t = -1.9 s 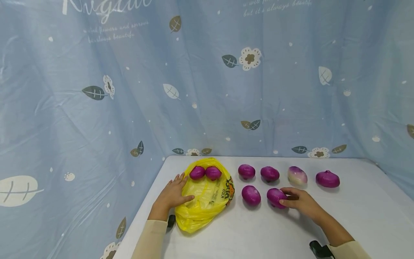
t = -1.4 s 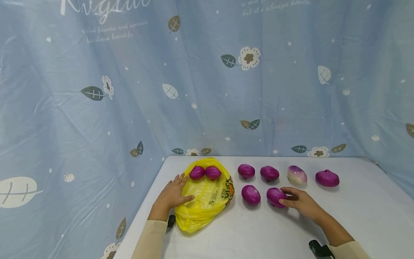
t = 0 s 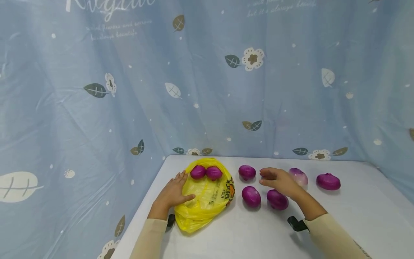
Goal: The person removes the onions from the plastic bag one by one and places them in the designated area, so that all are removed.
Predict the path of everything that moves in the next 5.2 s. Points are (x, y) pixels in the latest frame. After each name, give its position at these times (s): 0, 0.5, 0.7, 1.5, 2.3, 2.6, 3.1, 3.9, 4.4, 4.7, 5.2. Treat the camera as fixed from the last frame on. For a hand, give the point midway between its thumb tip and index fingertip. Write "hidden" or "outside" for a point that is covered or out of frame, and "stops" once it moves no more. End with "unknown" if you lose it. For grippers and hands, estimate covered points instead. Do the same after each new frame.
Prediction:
purple onion: (214, 173) (214, 173) (214, 173) (214, 172) (213, 174) (212, 174) (212, 174) (211, 176) (214, 177) (216, 178) (222, 176)
right hand: (260, 178) (236, 174) (229, 174) (212, 172) (210, 175) (209, 175) (208, 175) (208, 177) (210, 178) (213, 179) (218, 178)

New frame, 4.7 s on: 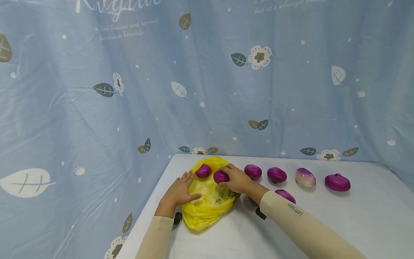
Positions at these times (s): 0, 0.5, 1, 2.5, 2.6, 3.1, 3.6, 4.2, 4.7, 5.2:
purple onion: (221, 177) (227, 176) (236, 177) (272, 186) (275, 186) (285, 188) (299, 191) (311, 196) (315, 200) (317, 202)
right hand: (218, 179) (223, 178) (233, 179) (271, 186) (274, 186) (284, 188) (297, 190) (311, 197) (313, 201) (316, 202)

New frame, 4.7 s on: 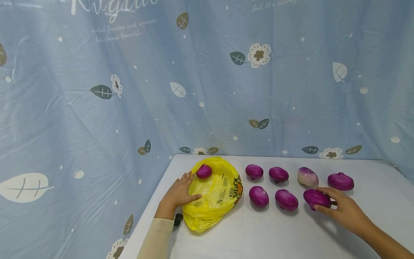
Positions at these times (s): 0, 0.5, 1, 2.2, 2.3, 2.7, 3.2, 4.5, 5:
right hand: (316, 201) (319, 202) (320, 203) (322, 205) (323, 204) (324, 206) (324, 208) (297, 189) (264, 175)

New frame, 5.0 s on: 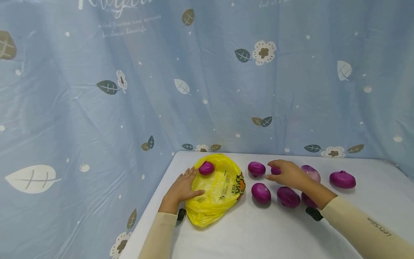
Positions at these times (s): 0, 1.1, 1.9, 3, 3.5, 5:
purple onion: (206, 168) (206, 168) (205, 170) (208, 174) (215, 176) (266, 174)
right hand: (266, 172) (211, 168) (203, 170) (207, 172) (214, 173) (268, 172)

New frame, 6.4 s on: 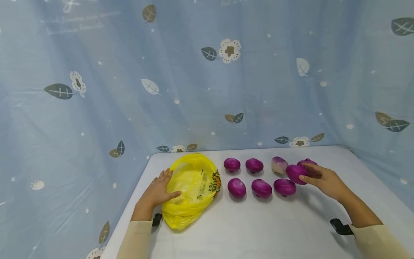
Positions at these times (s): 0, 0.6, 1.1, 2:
purple onion: (297, 174) (312, 183) (317, 185) (318, 190)
right hand: (302, 172) (316, 181) (320, 185) (321, 193)

